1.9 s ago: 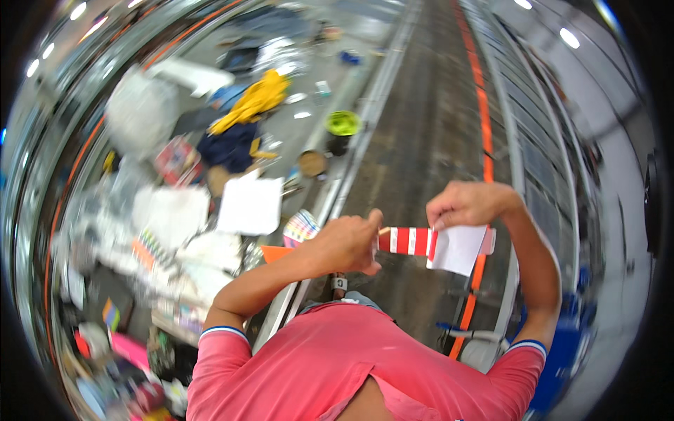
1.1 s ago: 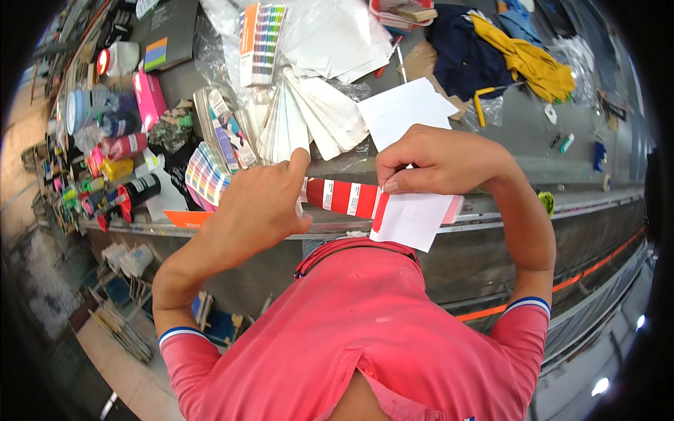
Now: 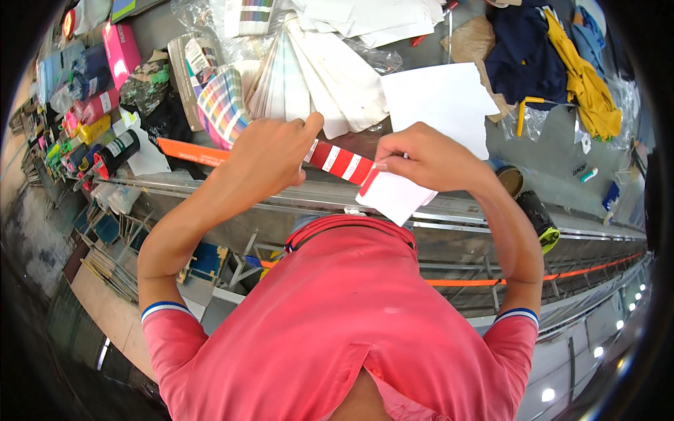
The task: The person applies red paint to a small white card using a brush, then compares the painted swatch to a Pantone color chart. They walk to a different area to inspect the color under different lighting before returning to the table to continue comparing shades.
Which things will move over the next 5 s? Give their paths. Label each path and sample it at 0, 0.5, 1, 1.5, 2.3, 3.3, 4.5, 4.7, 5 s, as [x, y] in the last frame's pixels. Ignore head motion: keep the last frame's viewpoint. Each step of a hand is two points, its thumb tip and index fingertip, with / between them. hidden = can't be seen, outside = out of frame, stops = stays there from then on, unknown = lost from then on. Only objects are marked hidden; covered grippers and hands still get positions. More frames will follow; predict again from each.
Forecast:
Pantone color guide fan deck: [312, 152] [220, 117] [296, 100] [271, 94] [277, 92] stops
small white card with red paint swatch: [394, 196] [387, 188] [355, 161] [352, 157] [360, 134] [365, 150] [364, 199] [365, 217] [364, 224]
left hand: [295, 170]/[306, 131] [287, 146]/[302, 107] [287, 83]/[306, 66] [327, 112]/[334, 108] [326, 112]/[336, 106] [344, 142]/[345, 136] [356, 199]/[353, 178] [358, 211]/[357, 188] [354, 214]/[354, 198]
right hand: [384, 164]/[387, 165] [379, 150]/[378, 155] [355, 132]/[355, 136] [355, 135]/[358, 136] [362, 110]/[365, 115] [364, 120]/[358, 119] [381, 196]/[375, 183] [381, 207]/[376, 200] [374, 219]/[369, 207]

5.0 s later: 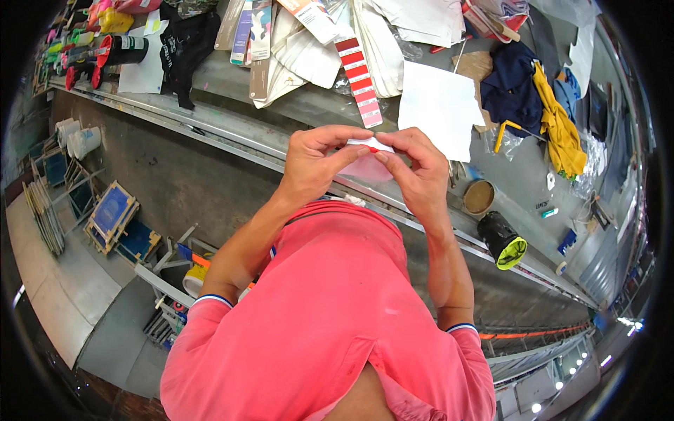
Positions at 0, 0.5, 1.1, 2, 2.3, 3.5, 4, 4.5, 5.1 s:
small white card with red paint swatch: [369, 161] [372, 162] [383, 168] [375, 120] [379, 125] [379, 112] [378, 107] stops
left hand: [360, 150]/[366, 132] [364, 150]/[365, 140] [372, 140]/[373, 140] [307, 78]/[339, 82] [303, 77]/[341, 81] [316, 65]/[356, 79] [330, 62]/[358, 73] [340, 65]/[365, 83] [332, 55]/[369, 75]
right hand: [381, 156]/[381, 140] [386, 158]/[387, 148] [392, 140]/[389, 141] [385, 102]/[382, 103] [389, 107]/[387, 108] [382, 88]/[381, 92] [376, 78]/[376, 86] [377, 83]/[379, 91] [384, 83]/[386, 93]

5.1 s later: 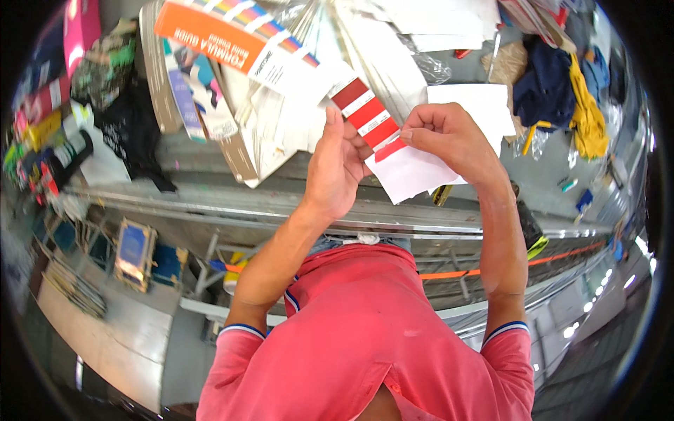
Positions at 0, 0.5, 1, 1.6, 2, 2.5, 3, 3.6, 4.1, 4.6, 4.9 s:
small white card with red paint swatch: [409, 173] [409, 180] [408, 187] [415, 196] [409, 208] [410, 201] [401, 208] [409, 193] [397, 187] [401, 181] [386, 181]
left hand: [326, 109]/[381, 113] [328, 109]/[391, 132] [336, 133]/[383, 141] [349, 144]/[395, 148] [340, 126]/[397, 140] [347, 128]/[400, 140] [298, 152]/[373, 149] [204, 150]/[221, 160] [279, 131]/[309, 85] [274, 98]/[324, 69] [278, 92]/[310, 50]
right hand: [406, 136]/[409, 144] [411, 150]/[413, 157] [406, 149]/[418, 160] [417, 158]/[428, 170] [411, 164]/[425, 176] [415, 158]/[424, 168] [414, 179]/[410, 177] [415, 164]/[413, 164] [404, 164]/[401, 164] [411, 163]/[413, 161] [389, 161]/[393, 155]

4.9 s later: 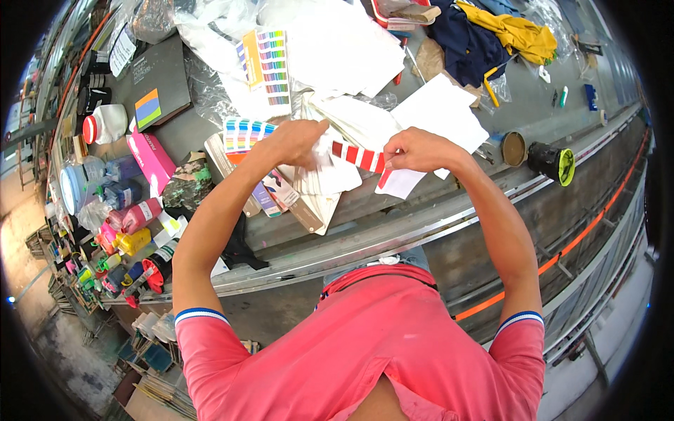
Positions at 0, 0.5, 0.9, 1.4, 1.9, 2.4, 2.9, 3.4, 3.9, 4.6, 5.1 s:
Pantone color guide fan deck: [323, 147] [326, 210] [295, 371] [299, 370] [267, 403] [250, 420] [235, 419] [235, 414] [242, 404] [247, 400] [247, 402]
small white card with red paint swatch: [399, 181] [468, 259] [443, 351] [356, 370] [286, 392] [237, 400] [216, 389] [216, 385] [229, 379] [235, 371] [236, 371]
left hand: [311, 164]/[317, 132] [315, 255]/[323, 210] [305, 411]/[285, 386] [309, 387]/[299, 377] [280, 413]/[270, 405] outside outside/[240, 420] outside/[239, 414] [251, 411]/[249, 406] [255, 405]/[250, 400] [256, 406]/[249, 402]
right hand: [391, 167]/[394, 164] [459, 246]/[452, 238] [431, 351]/[424, 335] [333, 370]/[335, 365] [268, 394]/[272, 389] [231, 404]/[233, 400] [213, 392]/[214, 389] [213, 389]/[214, 386] [224, 385]/[228, 381] [230, 379]/[231, 374] [232, 379]/[234, 374]

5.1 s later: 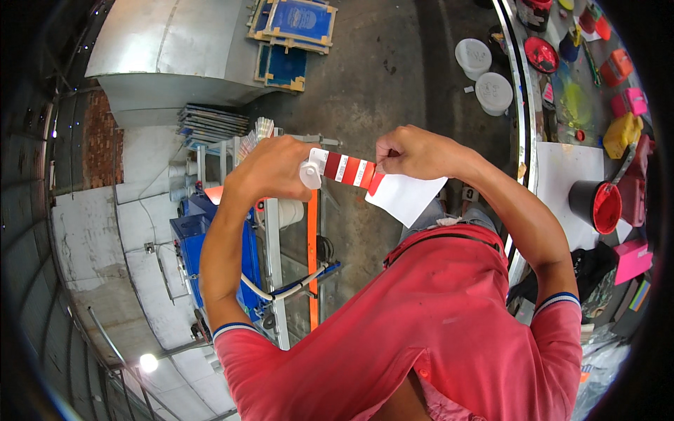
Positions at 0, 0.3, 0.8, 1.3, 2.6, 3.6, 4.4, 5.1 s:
Pantone color guide fan deck: [312, 171] [308, 170] [307, 172] [348, 205] [372, 185] [300, 102] [281, 75] [272, 56]
small white card with red paint swatch: [404, 197] [404, 202] [402, 203] [427, 189] [405, 140] [236, 73] [210, 61] [219, 46]
left hand: [304, 192]/[310, 168] [303, 191]/[307, 166] [304, 189]/[306, 167] [352, 222]/[363, 195] [398, 165]/[408, 142] [264, 74]/[274, 54] [241, 54]/[241, 44] [261, 33]/[236, 30]
right hand: [382, 169]/[388, 167] [380, 175]/[385, 172] [378, 175]/[382, 172] [412, 169]/[410, 166] [433, 139]/[433, 139] [241, 40]/[243, 40] [205, 33]/[206, 31] [208, 16]/[211, 16]

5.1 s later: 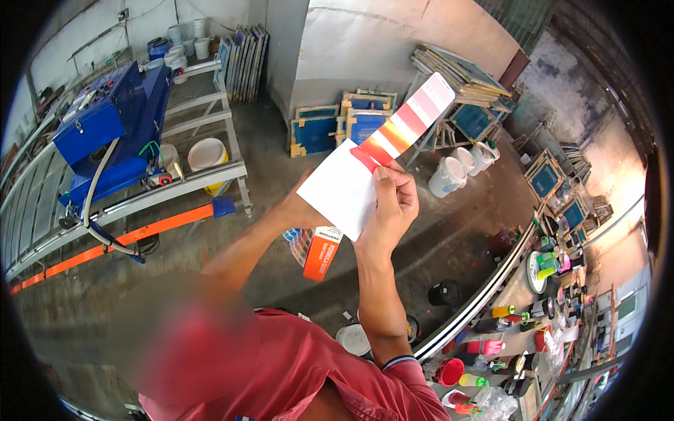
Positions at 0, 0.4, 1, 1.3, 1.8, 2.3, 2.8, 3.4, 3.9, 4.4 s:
Pantone color guide fan deck: [329, 234] [327, 234] [321, 240] [317, 242] [313, 242] [311, 237] [276, 233] [333, 300] [361, 304] [367, 327]
small white card with red paint swatch: [340, 189] [334, 185] [327, 189] [323, 191] [316, 191] [316, 185] [282, 186] [374, 286] [413, 316] [423, 342]
left hand: [355, 216]/[358, 178] [352, 219]/[352, 168] [344, 220]/[341, 172] [338, 224]/[337, 179] [336, 225]/[335, 179] [333, 219]/[333, 178] [302, 209]/[295, 168] [360, 295]/[381, 273] [386, 302]/[406, 287] [392, 326]/[414, 304]
right hand: [382, 170]/[382, 173] [374, 165]/[371, 169] [365, 168]/[361, 171] [359, 169]/[356, 173] [351, 168]/[349, 176] [348, 164]/[346, 170] [318, 166]/[317, 170] [401, 291]/[397, 291] [435, 322]/[431, 322] [441, 344]/[438, 345]

